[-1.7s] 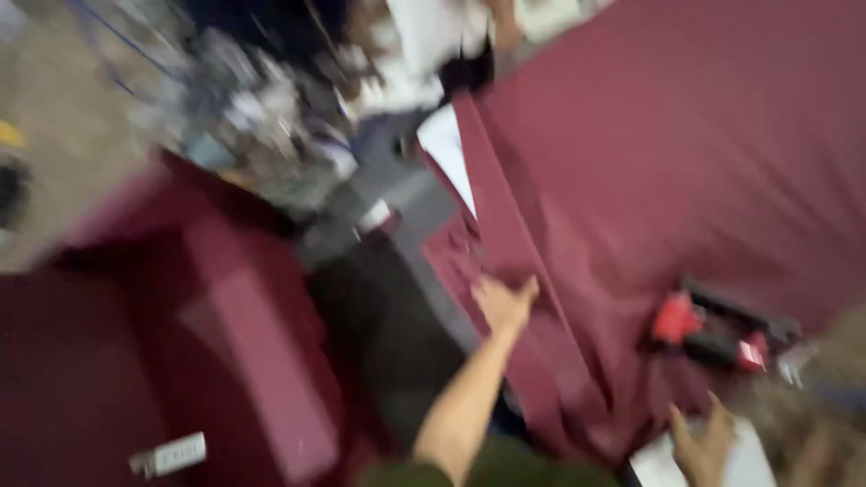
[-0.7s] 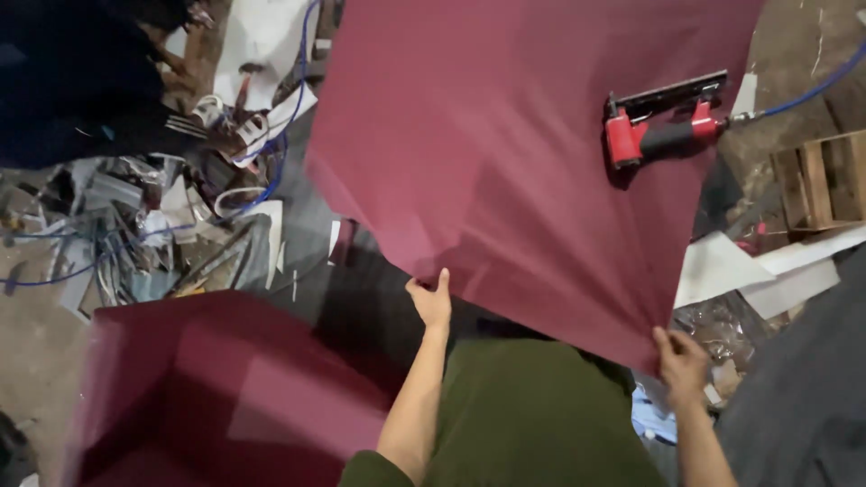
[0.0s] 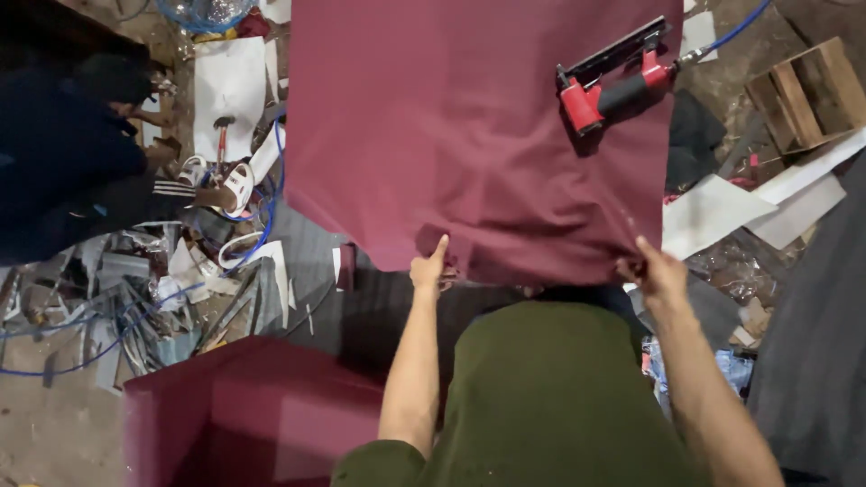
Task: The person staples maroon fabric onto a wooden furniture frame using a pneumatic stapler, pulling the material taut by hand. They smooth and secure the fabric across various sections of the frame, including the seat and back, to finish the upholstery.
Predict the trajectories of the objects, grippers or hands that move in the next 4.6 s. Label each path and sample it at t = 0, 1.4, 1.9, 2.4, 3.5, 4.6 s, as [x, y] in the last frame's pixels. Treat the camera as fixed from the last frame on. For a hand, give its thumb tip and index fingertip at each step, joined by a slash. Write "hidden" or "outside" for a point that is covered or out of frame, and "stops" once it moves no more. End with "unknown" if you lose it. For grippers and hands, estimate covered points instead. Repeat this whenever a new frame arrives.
maroon upholstery fabric sheet: [474, 122] [478, 172] [476, 183] [468, 207] [465, 204] [479, 222]
left hand: [443, 233]/[447, 259] [362, 207]/[364, 203] [374, 205]/[377, 211] [358, 199]/[372, 210] [579, 242]/[560, 212] [627, 282]/[638, 254]
right hand: [644, 236]/[644, 244] [654, 270]/[653, 279] [658, 242]/[659, 258] [658, 229]/[655, 246] [647, 275]/[653, 260] [680, 290]/[682, 304]

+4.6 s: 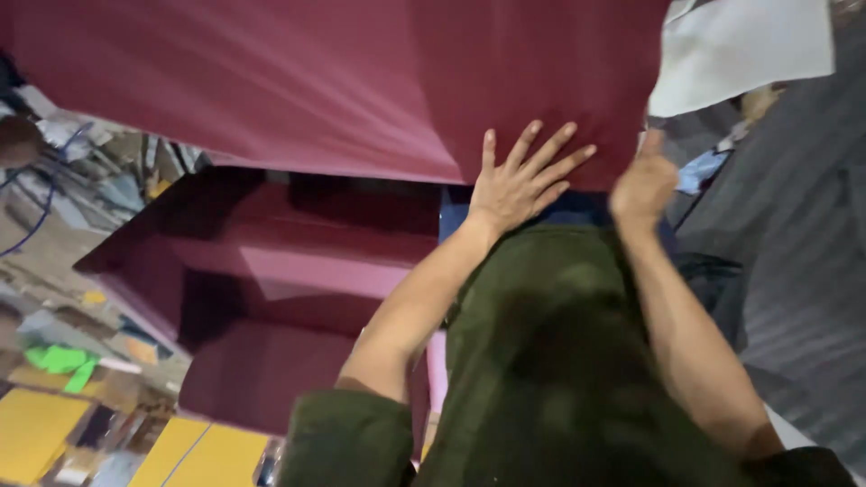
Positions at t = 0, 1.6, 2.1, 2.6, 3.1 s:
maroon upholstery fabric sheet: [365, 68] outside [492, 55] [444, 103] [421, 91]
red and black pneumatic stapler: [305, 327] [305, 327] [707, 471] [716, 196] [650, 189]
left hand: [569, 179]/[588, 151] [590, 183]/[542, 136] [583, 182]/[541, 141] [573, 167]/[528, 140] [560, 178]/[509, 145]
right hand: [651, 153]/[649, 165] outside [791, 73]/[760, 45] [663, 209]/[651, 176] [624, 195]/[615, 170]

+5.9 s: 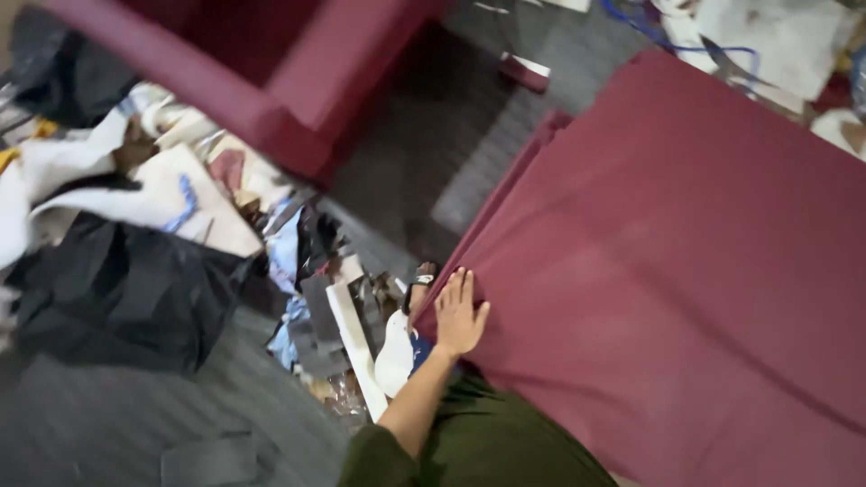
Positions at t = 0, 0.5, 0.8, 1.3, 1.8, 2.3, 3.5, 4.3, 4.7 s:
maroon upholstery fabric sheet: [677, 277] [601, 166] [520, 189] [635, 199] [621, 186] [638, 167] [618, 164] [643, 164] [642, 182]
left hand: [486, 306]/[468, 273] [493, 287]/[466, 255] [487, 269]/[481, 243] [514, 265]/[481, 226] [549, 202]/[524, 197] [572, 151]/[563, 152] [583, 136]/[551, 104] [577, 122]/[564, 109] [575, 120]/[567, 111]

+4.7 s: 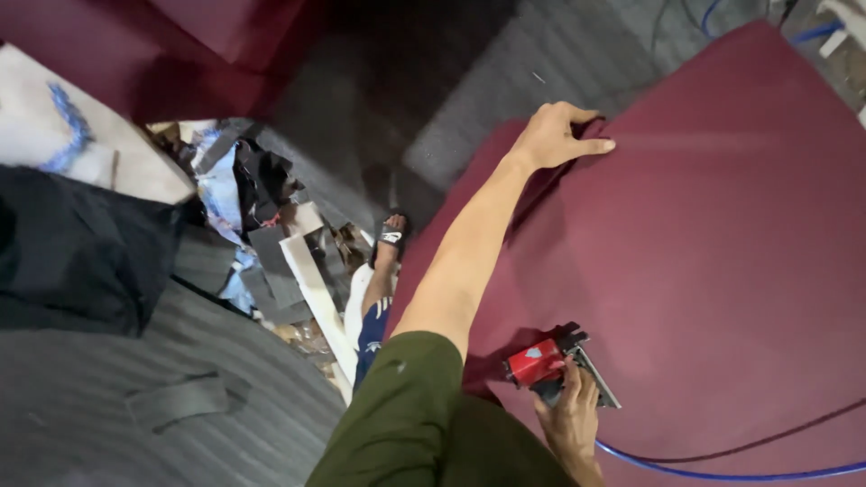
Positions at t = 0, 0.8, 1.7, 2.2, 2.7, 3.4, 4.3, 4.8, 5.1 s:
maroon upholstery fabric sheet: [677, 271] [666, 295] [675, 285] [644, 287] [630, 297] [631, 259] [579, 294] [563, 315] [575, 321]
red and black pneumatic stapler: [559, 371] [671, 208] [653, 195] [620, 211] [591, 229] [554, 279] [465, 350] [417, 392] [418, 393]
left hand: [610, 147]/[600, 116] [604, 147]/[598, 128] [605, 143]/[596, 116] [519, 247]/[481, 212] [498, 240]/[476, 223] [431, 323]/[408, 299] [381, 351]/[382, 325] [363, 360]/[363, 321] [361, 354]/[364, 319]
right hand: [533, 393]/[569, 359] [659, 248]/[667, 235] [658, 233]/[667, 224] [623, 246]/[630, 238] [593, 259]/[597, 255] [551, 313]/[558, 315] [463, 381]/[463, 364] [419, 416]/[414, 388] [409, 420]/[410, 396]

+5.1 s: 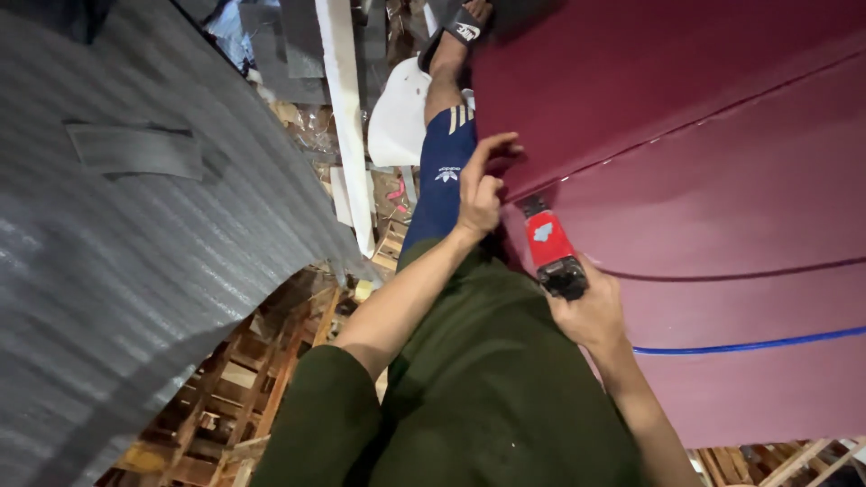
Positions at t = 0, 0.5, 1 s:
red and black pneumatic stapler: [551, 248] [551, 269] [613, 257]
left hand: [492, 181]/[509, 136] [478, 168]/[498, 142] [413, 63]/[411, 57]
right hand: [547, 277]/[556, 251] [545, 304]/[557, 290] [570, 262]/[637, 255]

